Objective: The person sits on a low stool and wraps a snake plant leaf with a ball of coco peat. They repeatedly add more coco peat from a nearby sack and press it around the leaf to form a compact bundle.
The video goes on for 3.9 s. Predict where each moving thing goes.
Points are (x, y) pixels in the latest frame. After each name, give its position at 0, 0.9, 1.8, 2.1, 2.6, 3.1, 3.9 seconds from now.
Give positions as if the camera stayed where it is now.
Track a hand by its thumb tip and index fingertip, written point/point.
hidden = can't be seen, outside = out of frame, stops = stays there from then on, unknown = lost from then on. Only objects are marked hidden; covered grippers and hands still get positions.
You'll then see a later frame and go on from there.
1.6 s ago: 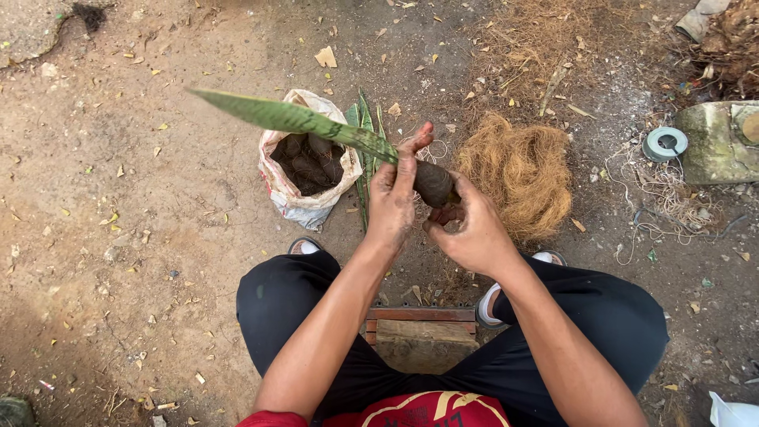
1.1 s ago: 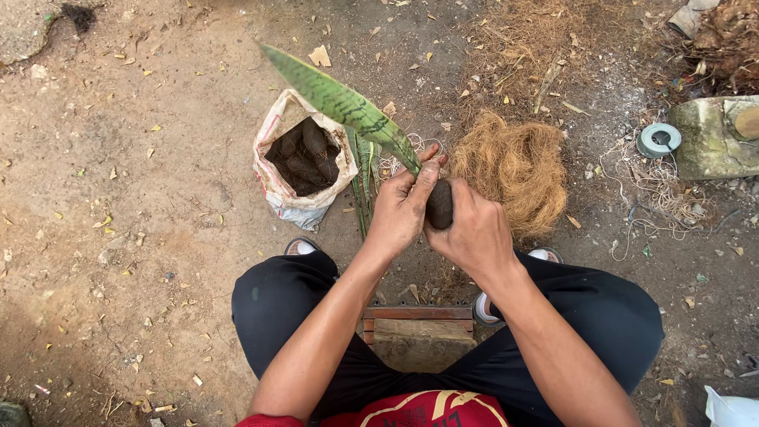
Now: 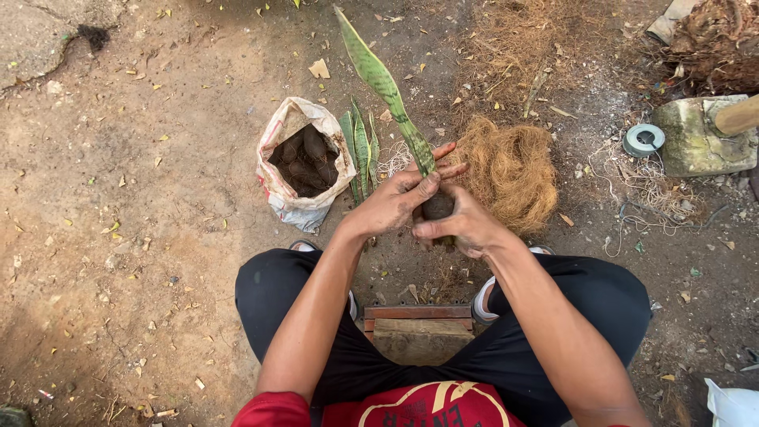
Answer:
snake plant leaf with coco peat ball: (400, 115) (405, 177) (445, 172) (437, 172) (452, 172) (446, 169) (427, 159)
left hand: (438, 180)/(460, 175) (422, 176)/(426, 197) (406, 188)/(403, 168) (408, 187)/(407, 176) (406, 188)/(410, 178) (405, 189)/(417, 184) (418, 187)/(425, 210)
right hand: (416, 232)/(413, 206) (446, 211)/(493, 166) (436, 189)/(437, 215) (430, 205)/(424, 208) (437, 191)/(431, 209) (433, 198)/(426, 209) (440, 197)/(427, 184)

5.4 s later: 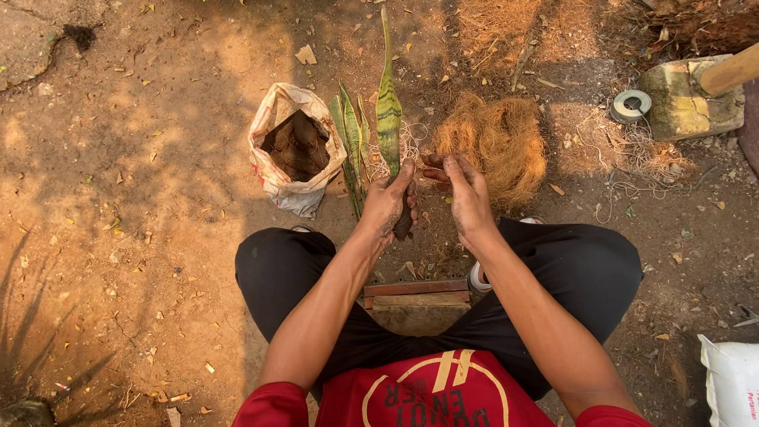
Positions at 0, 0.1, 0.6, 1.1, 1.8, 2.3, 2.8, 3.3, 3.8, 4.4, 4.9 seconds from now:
snake plant leaf with coco peat ball: (389, 133) (388, 130) (418, 130) (398, 133) (404, 146) (408, 146) (364, 148) (344, 176) (349, 163) (402, 131) (426, 130)
left hand: (410, 163)/(411, 190) (402, 159)/(412, 185) (408, 167)/(427, 178) (402, 162)/(413, 173) (415, 175)/(424, 175) (425, 177)/(429, 182) (383, 154)/(394, 172) (376, 166)/(399, 182) (379, 161)/(402, 165) (382, 157)/(411, 155) (418, 181)/(445, 206)
right hand: (449, 162)/(437, 161) (446, 164)/(430, 166) (452, 159)/(435, 162) (452, 162)/(435, 164) (449, 164)/(435, 167) (467, 157)/(459, 153) (433, 177)/(432, 171) (415, 185)/(414, 209) (411, 192)/(422, 195) (402, 199)/(412, 199) (435, 174)/(414, 174)

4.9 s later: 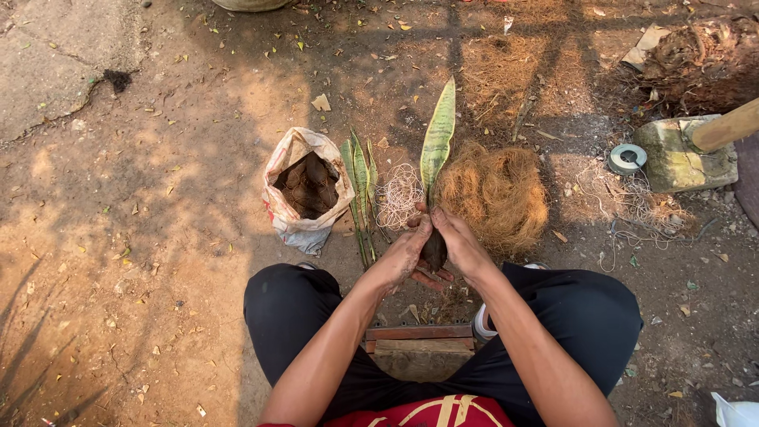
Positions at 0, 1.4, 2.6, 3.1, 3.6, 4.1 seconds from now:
snake plant leaf with coco peat ball: (431, 170) (461, 179) (467, 180) (453, 177) (463, 178) (477, 185)
left hand: (422, 217)/(447, 241) (459, 272)/(452, 275) (457, 272)/(454, 274) (465, 284)/(458, 281) (461, 274)/(455, 272) (464, 278)/(452, 277)
right hand: (438, 211)/(418, 209) (423, 229)/(414, 218) (417, 229)/(415, 216) (423, 218)/(407, 221) (424, 224)/(412, 205) (428, 224)/(416, 212)

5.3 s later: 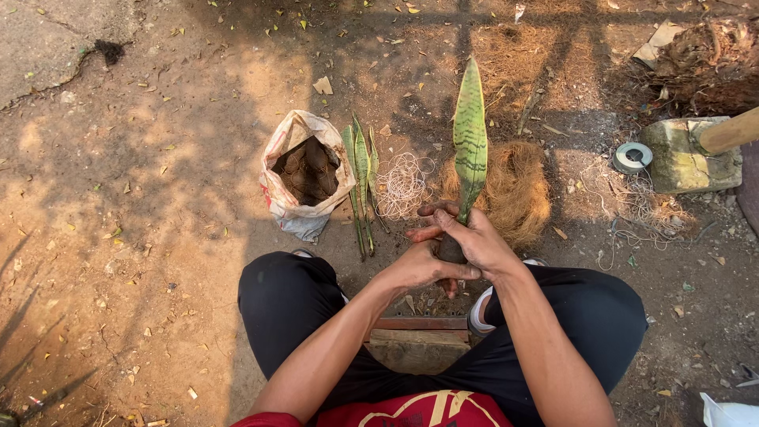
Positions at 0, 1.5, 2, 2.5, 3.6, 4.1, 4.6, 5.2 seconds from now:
snake plant leaf with coco peat ball: (471, 172) (491, 183) (470, 178) (494, 181) (492, 181) (485, 180) (482, 173) (475, 171)
left hand: (474, 277)/(465, 274) (467, 278)/(459, 260) (474, 284)/(462, 281) (471, 279)/(465, 264) (472, 281)/(465, 277) (478, 293)/(464, 288) (473, 281)/(466, 262) (471, 283)/(466, 280)
right hand: (437, 217)/(428, 213) (450, 206)/(429, 221) (440, 213)/(421, 227) (453, 206)/(433, 222) (437, 216)/(421, 208) (441, 224)/(422, 209) (444, 215)/(439, 201) (436, 224)/(430, 208)

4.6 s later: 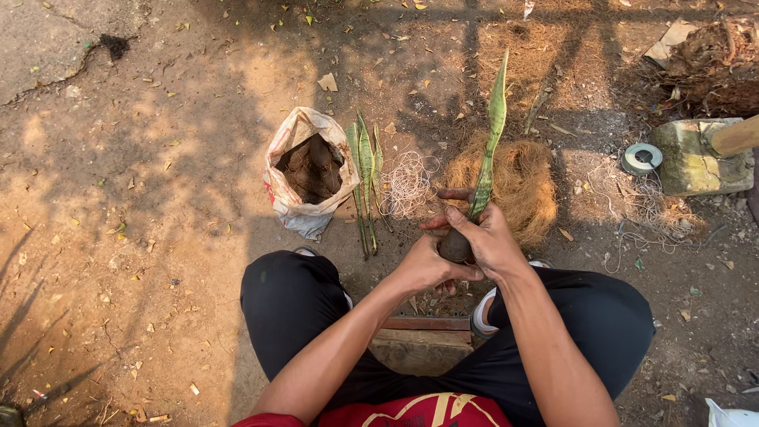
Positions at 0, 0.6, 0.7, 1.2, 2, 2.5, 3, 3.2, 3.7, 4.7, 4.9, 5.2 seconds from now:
left hand: (476, 279)/(469, 260) (474, 281)/(469, 278) (472, 277)/(466, 273) (470, 276)/(464, 272) (464, 268)/(459, 264) (464, 271)/(457, 267) (469, 286)/(456, 268) (468, 284)/(460, 270) (468, 284)/(462, 272) (466, 282)/(457, 275) (466, 282)/(457, 274) (465, 270)/(457, 268)
right hand: (448, 212)/(442, 198) (440, 221)/(433, 205) (440, 214)/(435, 204) (440, 210)/(433, 197) (436, 217)/(445, 189) (435, 218)/(442, 190) (433, 228)/(430, 202) (435, 232)/(430, 200) (442, 221)/(441, 199) stops

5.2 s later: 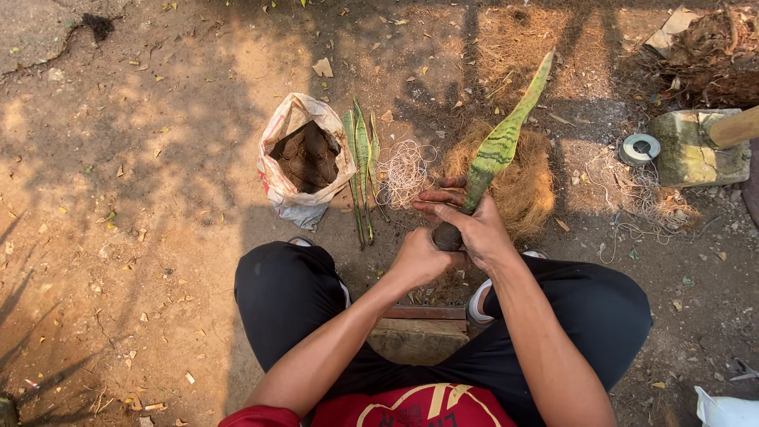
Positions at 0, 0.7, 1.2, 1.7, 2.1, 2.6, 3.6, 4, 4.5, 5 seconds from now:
snake plant leaf with coco peat ball: (489, 161) (492, 174) (492, 168) (508, 179) (493, 172) (456, 153) stops
left hand: (466, 263)/(458, 260) (471, 275)/(465, 274) (468, 265)/(463, 261) (463, 285)/(462, 283) (464, 265)/(468, 263) (455, 246)/(457, 238) stops
right hand: (441, 210)/(446, 185) (431, 227)/(433, 196) (444, 199)/(438, 185) (443, 224)/(424, 218) (465, 201)/(429, 193) (438, 209)/(425, 208) (446, 213)/(424, 198) (450, 214)/(423, 198) (442, 219)/(424, 201) (442, 217)/(423, 199)

